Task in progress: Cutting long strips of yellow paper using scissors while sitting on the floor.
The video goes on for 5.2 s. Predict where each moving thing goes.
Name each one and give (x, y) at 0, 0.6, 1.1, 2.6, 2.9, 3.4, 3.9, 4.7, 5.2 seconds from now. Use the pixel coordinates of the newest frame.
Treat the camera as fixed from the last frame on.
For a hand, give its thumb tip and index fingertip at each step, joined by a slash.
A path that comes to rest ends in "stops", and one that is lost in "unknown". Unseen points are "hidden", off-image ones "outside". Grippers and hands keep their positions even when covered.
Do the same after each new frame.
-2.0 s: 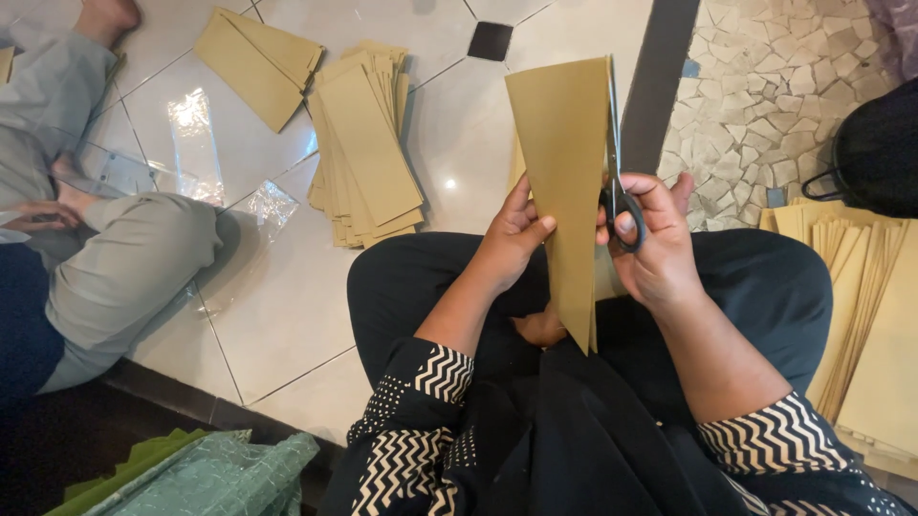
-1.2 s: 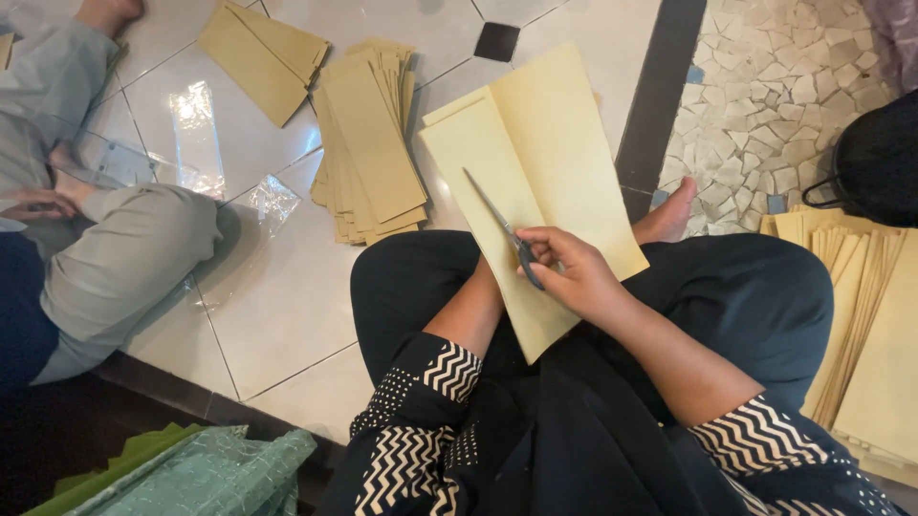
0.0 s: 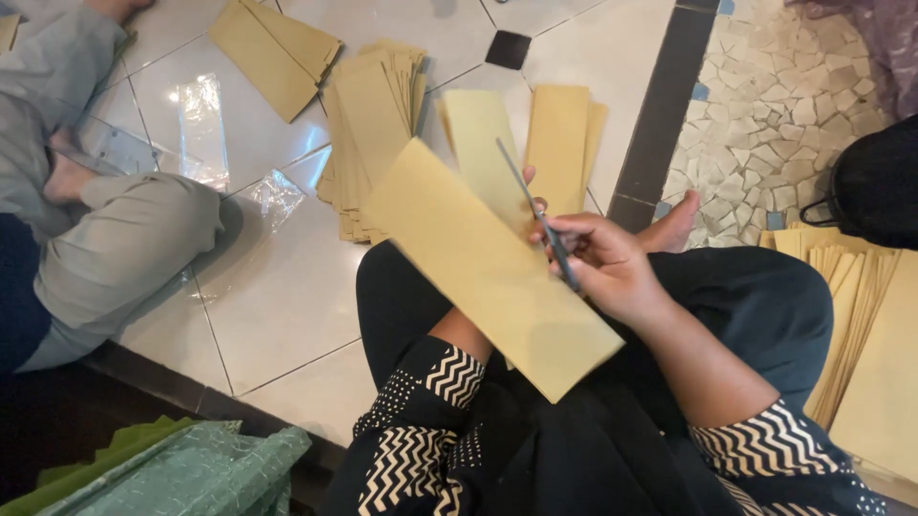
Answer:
black-handled scissors: (545, 229) (501, 290) (525, 248) (595, 204) (669, 164) (631, 227) (561, 265) (570, 260) (575, 251)
folded yellow paper strips: (491, 265) (483, 274) (500, 230) (585, 211) (648, 184) (466, 119) (441, 120) (458, 118) (479, 122)
left hand: (464, 271)/(477, 244) (454, 270)/(476, 250) (490, 201)/(521, 183) (561, 227)/(555, 188) (581, 257)/(576, 207) (483, 178)/(467, 148) (466, 176)/(452, 148) (477, 181)/(454, 141) (497, 189)/(476, 147)
right hand: (554, 266)/(549, 223) (529, 310)/(510, 269) (538, 280)/(536, 236) (595, 242)/(603, 197) (649, 195)/(683, 156) (636, 268)/(634, 225) (589, 309)/(561, 275) (590, 300)/(569, 265) (591, 292)/(573, 256)

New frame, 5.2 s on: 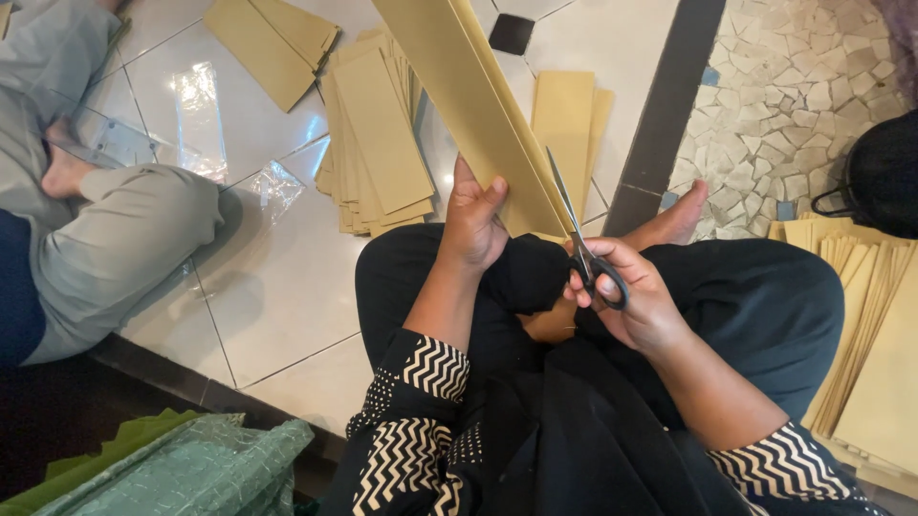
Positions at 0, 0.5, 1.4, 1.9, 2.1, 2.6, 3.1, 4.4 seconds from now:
black-handled scissors: (579, 241) (584, 243) (598, 224) (599, 225) (618, 208) (630, 204) (646, 201) (705, 178)
folded yellow paper strips: (480, 107) (485, 111) (522, 124) (528, 127) (553, 134) (569, 138) (587, 146) (644, 179)
left hand: (500, 178)/(478, 134) (508, 184)/(490, 138) (542, 201)/(531, 158) (549, 207)/(538, 167) (568, 224)/(560, 178) (578, 233)/(579, 207) (585, 239)/(589, 217) (599, 264)/(610, 261)
right hand: (596, 282)/(578, 246) (596, 285)/(584, 240) (607, 264)/(599, 226) (610, 266)/(603, 230) (623, 259)/(619, 219) (635, 252)/(632, 215) (640, 250)/(642, 211) (700, 222)/(706, 189)

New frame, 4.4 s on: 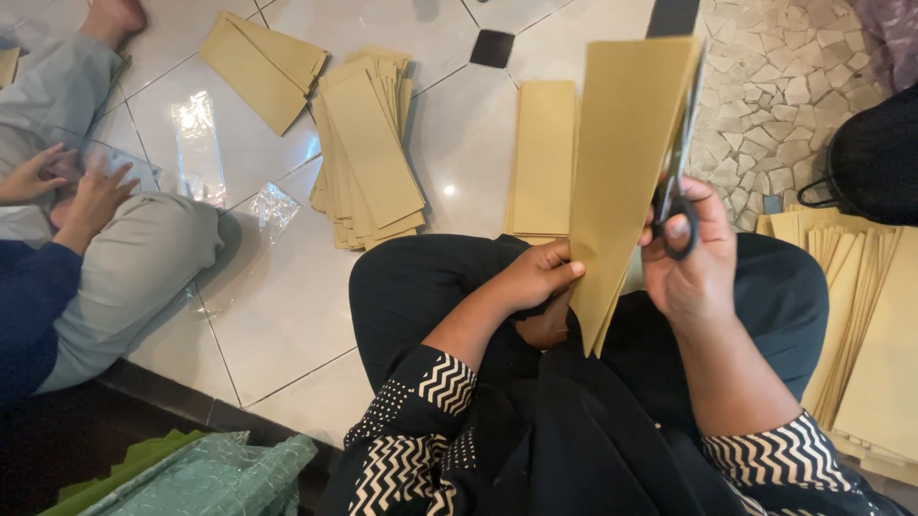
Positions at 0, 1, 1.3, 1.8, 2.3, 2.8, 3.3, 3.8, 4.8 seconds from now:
black-handled scissors: (676, 175) (566, 250) (560, 245) (567, 237) (567, 230) (572, 222) (588, 209) (594, 204) (598, 193)
folded yellow paper strips: (622, 179) (417, 127) (425, 123) (433, 113) (451, 117) (462, 118) (474, 120) (498, 121) (523, 128)
left hand: (584, 265)/(595, 261) (456, 181)/(459, 181) (462, 180)/(465, 177) (476, 181)/(482, 168) (494, 190)/(500, 178) (500, 192)/(506, 180) (504, 190)/(495, 161) (512, 196)/(500, 160) (524, 205)/(516, 166)
right hand: (673, 218)/(678, 186) (601, 289)/(573, 258) (589, 281)/(562, 253) (593, 275)/(572, 243) (591, 266)/(571, 235) (593, 255)/(574, 225) (612, 244)/(591, 209) (615, 236)/(597, 201) (614, 216)/(596, 197)

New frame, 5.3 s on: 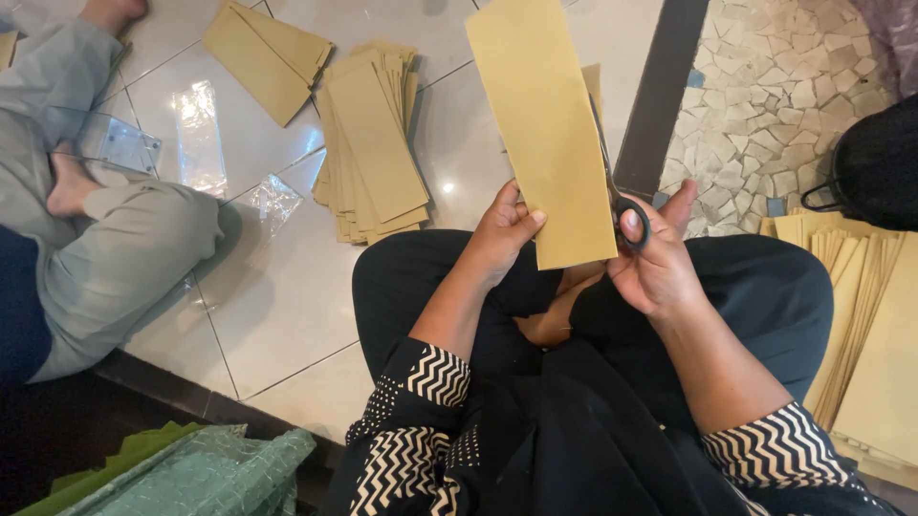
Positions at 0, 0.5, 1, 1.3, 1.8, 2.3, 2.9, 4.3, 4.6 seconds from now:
black-handled scissors: (612, 189) (625, 188) (642, 174) (642, 177) (649, 165) (649, 164) (648, 166) (684, 159) (689, 161)
folded yellow paper strips: (546, 136) (563, 142) (583, 159) (585, 164) (593, 183) (593, 196) (588, 220) (359, 147) (356, 148)
left hand: (542, 213)/(536, 172) (556, 224)/(552, 181) (568, 244)/(568, 200) (570, 248)/(574, 207) (569, 267)/(572, 222) (565, 276)/(570, 233) (556, 298)/(564, 255) (347, 172)/(331, 163) (525, 136)/(496, 100)
right hand: (623, 212)/(609, 192) (630, 207)/(616, 189) (659, 198)/(650, 184) (653, 201)/(644, 187) (666, 193)/(665, 187) (669, 191)/(677, 179) (666, 192)/(673, 182) (699, 178)/(678, 172) (700, 184)/(683, 178)

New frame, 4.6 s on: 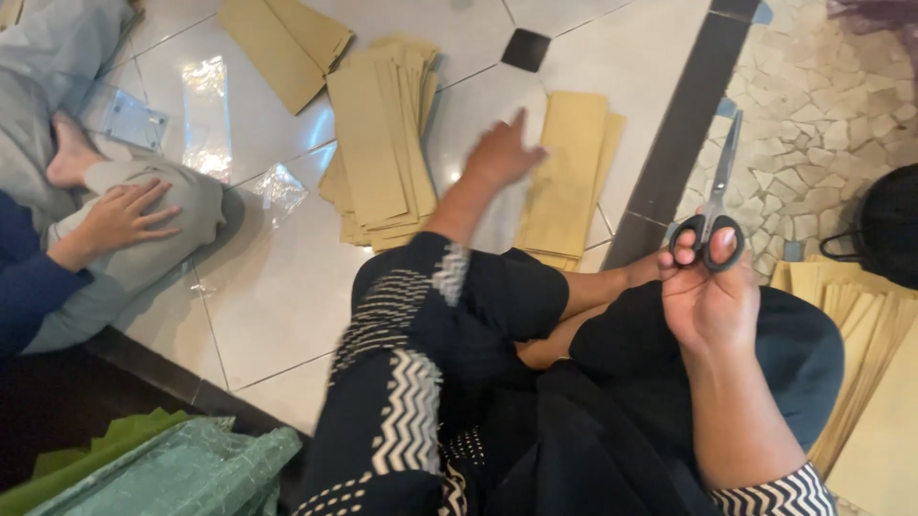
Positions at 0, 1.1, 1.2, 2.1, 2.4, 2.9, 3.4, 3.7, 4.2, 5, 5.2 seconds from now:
black-handled scissors: (714, 205) (704, 209) (694, 211) (664, 221) (661, 225) (636, 228) (632, 229) (626, 236) (605, 253) (602, 246) (594, 245)
folded yellow paper sheet: (564, 172) (576, 139) (585, 143) (555, 211) (577, 227) (577, 223) (572, 214) (589, 213) (544, 223) (548, 253) (543, 259)
flat yellow paper strip: hidden (584, 170) (589, 174) (519, 201) stops
left hand: (543, 150)/(517, 108) (580, 155)/(543, 125) (567, 134)/(536, 116) (528, 220)/(518, 165) (547, 227)/(529, 172) (537, 221)/(525, 169) (492, 213)/(520, 179) (519, 214)/(527, 170) (529, 208)/(519, 177) (504, 220)/(561, 205) (511, 220)/(566, 204)
right hand: (724, 231)/(706, 221) (712, 234)/(705, 225) (700, 234)/(693, 224) (664, 251)/(667, 228) (660, 253)/(664, 229) (634, 252)/(642, 231) (626, 252)/(639, 233) (618, 263)/(631, 236) (604, 287)/(613, 250) (596, 263)/(606, 240) (590, 264)/(599, 242)

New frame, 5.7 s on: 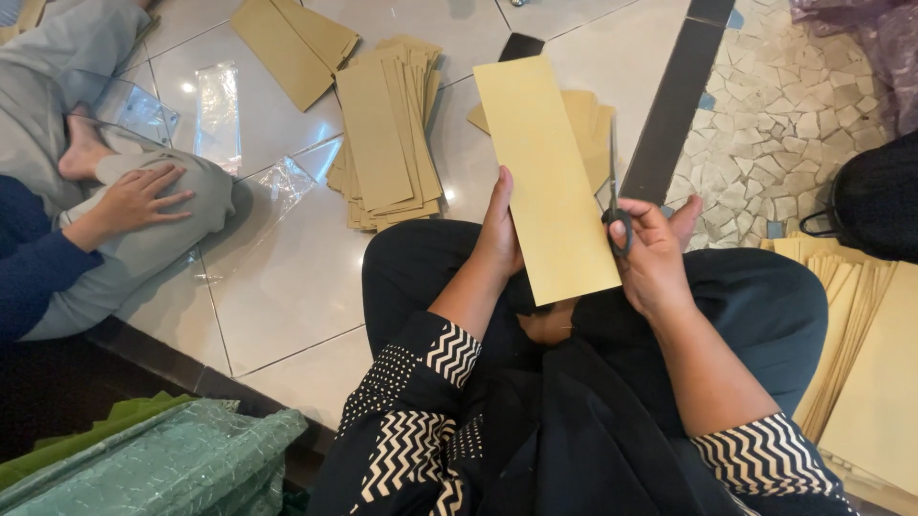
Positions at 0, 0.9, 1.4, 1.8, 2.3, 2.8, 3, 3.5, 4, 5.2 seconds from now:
black-handled scissors: (614, 205) (631, 201) (595, 259) (583, 257) (576, 244) (587, 235) (586, 235) (590, 224) (600, 216) (610, 222)
folded yellow paper sheet: (546, 181) (541, 177) (451, 145) (451, 143) (492, 104) (486, 101) (485, 101) (509, 108) (529, 112) (543, 117)
left hand: (506, 166)/(546, 157) (515, 171)/(526, 159) (423, 149)/(428, 144) (422, 148)/(426, 139) (508, 177)/(485, 139) (509, 173)/(485, 132) (509, 173)/(483, 131) (528, 183)/(501, 139) (545, 194)/(523, 145) (526, 191)/(521, 156)
right hand: (615, 222)/(619, 204) (630, 228)/(637, 203) (634, 300)/(600, 264) (621, 296)/(586, 264) (588, 276)/(580, 242) (607, 268)/(594, 239) (607, 268)/(596, 240) (608, 258)/(597, 228) (613, 251)/(600, 218) (623, 262)/(614, 227)

